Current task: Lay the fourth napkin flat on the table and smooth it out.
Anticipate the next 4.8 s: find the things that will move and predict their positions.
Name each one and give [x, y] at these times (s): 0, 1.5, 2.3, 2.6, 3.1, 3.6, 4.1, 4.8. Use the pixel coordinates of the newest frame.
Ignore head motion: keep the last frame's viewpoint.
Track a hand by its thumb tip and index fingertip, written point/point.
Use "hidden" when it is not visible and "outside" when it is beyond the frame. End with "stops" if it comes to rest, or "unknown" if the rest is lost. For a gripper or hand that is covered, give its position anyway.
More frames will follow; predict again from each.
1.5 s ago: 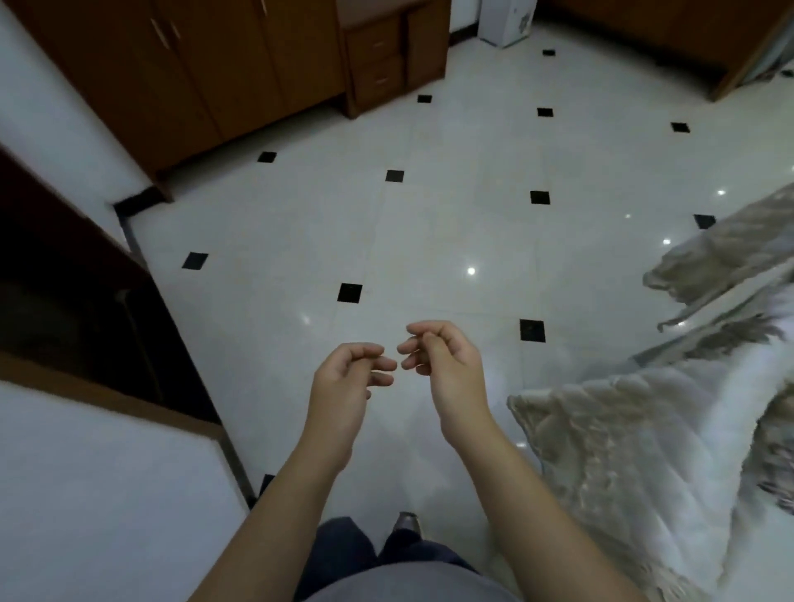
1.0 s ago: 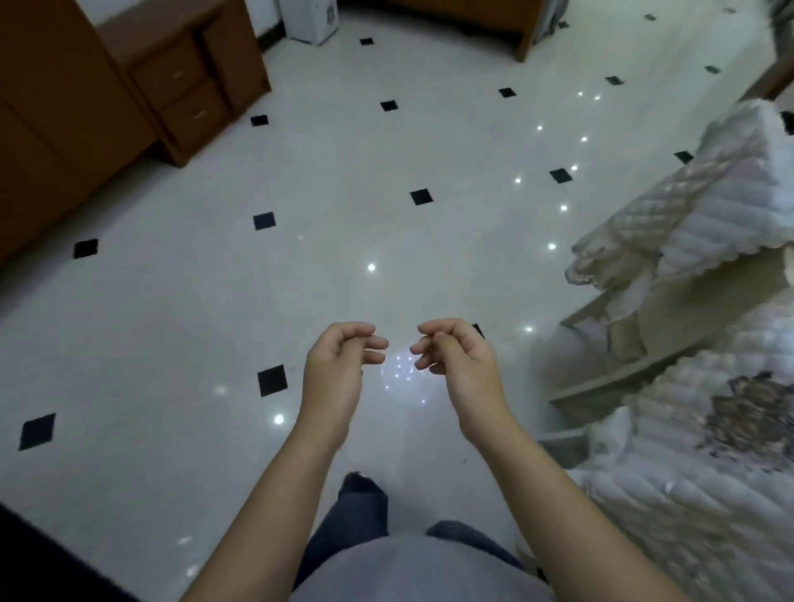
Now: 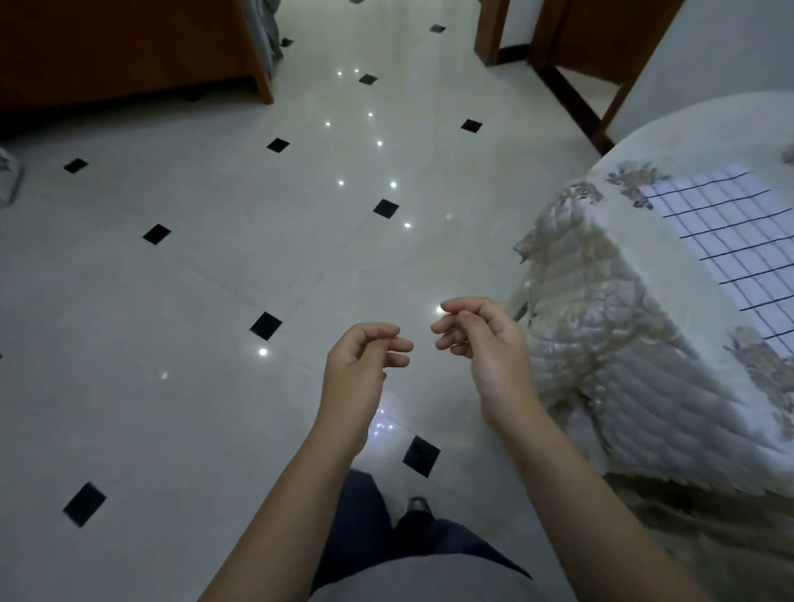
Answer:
left hand: [383, 338]/[403, 328] [660, 18]/[673, 15] outside outside outside outside/[789, 207] outside [770, 217]/outside
right hand: [459, 315]/[440, 308] [709, 56]/[716, 36] [772, 135]/[788, 123] [720, 198]/[720, 203] [688, 234]/[681, 222] [679, 247]/[680, 231] [686, 243]/[687, 224] [740, 225]/[752, 236]

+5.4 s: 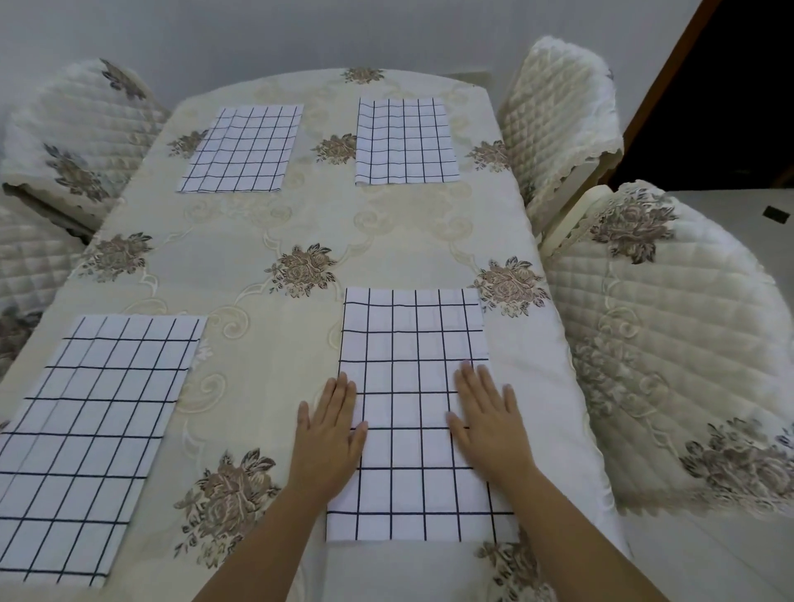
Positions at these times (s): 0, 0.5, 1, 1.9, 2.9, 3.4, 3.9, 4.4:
left hand: [359, 410]/[347, 380] [359, 368]/[342, 341] [364, 327]/[351, 306] [377, 407]/[374, 380] [251, 446]/[268, 424] [126, 457]/[140, 427] [109, 455]/[126, 431] [161, 477]/[165, 424]
right hand: [449, 402]/[459, 374] [441, 364]/[441, 354] [370, 337]/[379, 322] [391, 406]/[405, 375] [331, 444]/[342, 429] [191, 452]/[204, 426] [148, 434]/[161, 429] [188, 431]/[168, 450]

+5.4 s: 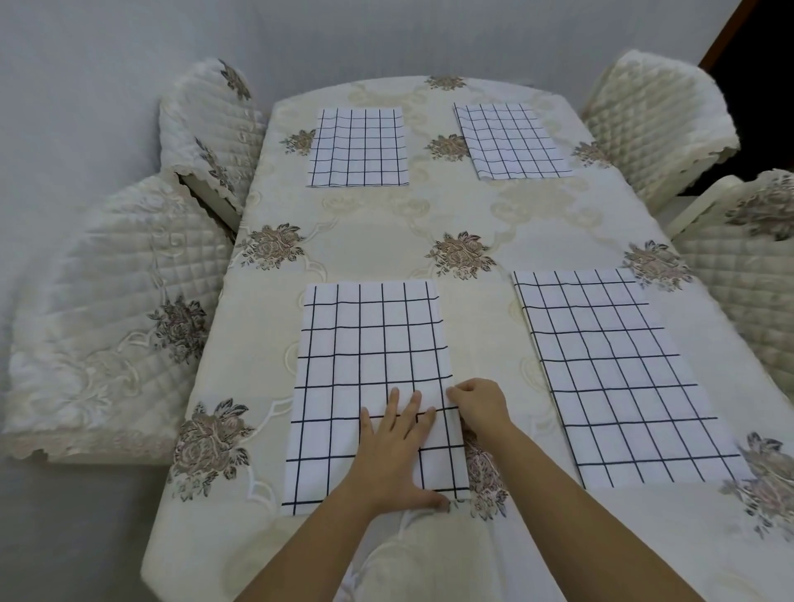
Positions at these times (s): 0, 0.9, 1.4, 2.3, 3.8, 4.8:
left hand: [451, 499]/[433, 401] [432, 482]/[428, 402] [433, 481]/[426, 416] [348, 421]/[340, 391] [358, 333]/[355, 321] [332, 298]/[324, 274]
right hand: [450, 391]/[457, 407] [441, 382]/[458, 396] [440, 383]/[455, 395] [439, 410]/[446, 377] [384, 310]/[383, 306] [402, 294]/[415, 268]

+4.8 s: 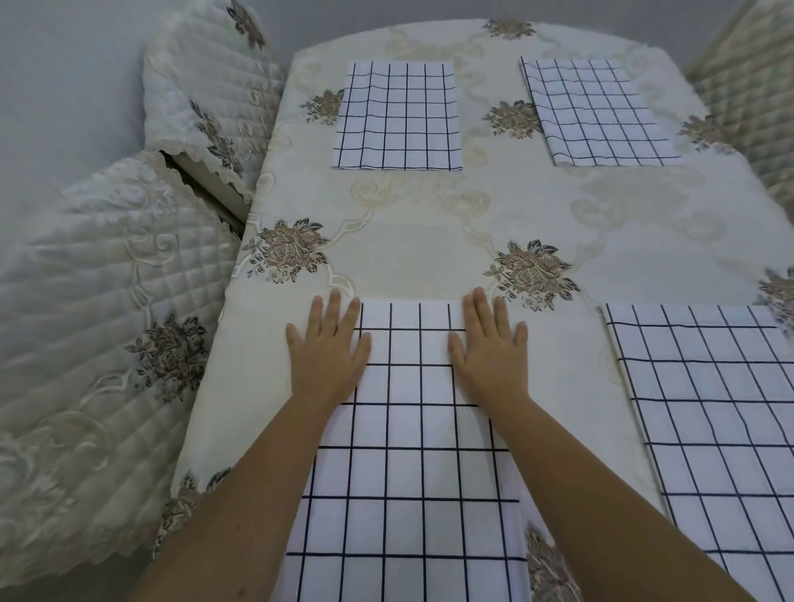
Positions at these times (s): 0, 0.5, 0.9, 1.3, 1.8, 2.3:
left hand: [363, 331]/[352, 295] [313, 394]/[287, 357] [402, 503]/[397, 461] [351, 529]/[343, 479] [590, 556]/[560, 500] [750, 566]/[710, 535]
right hand: [457, 334]/[471, 292] [489, 369]/[523, 332] [426, 492]/[426, 450] [490, 511]/[497, 451] [662, 516]/[658, 451] [774, 524]/[735, 463]

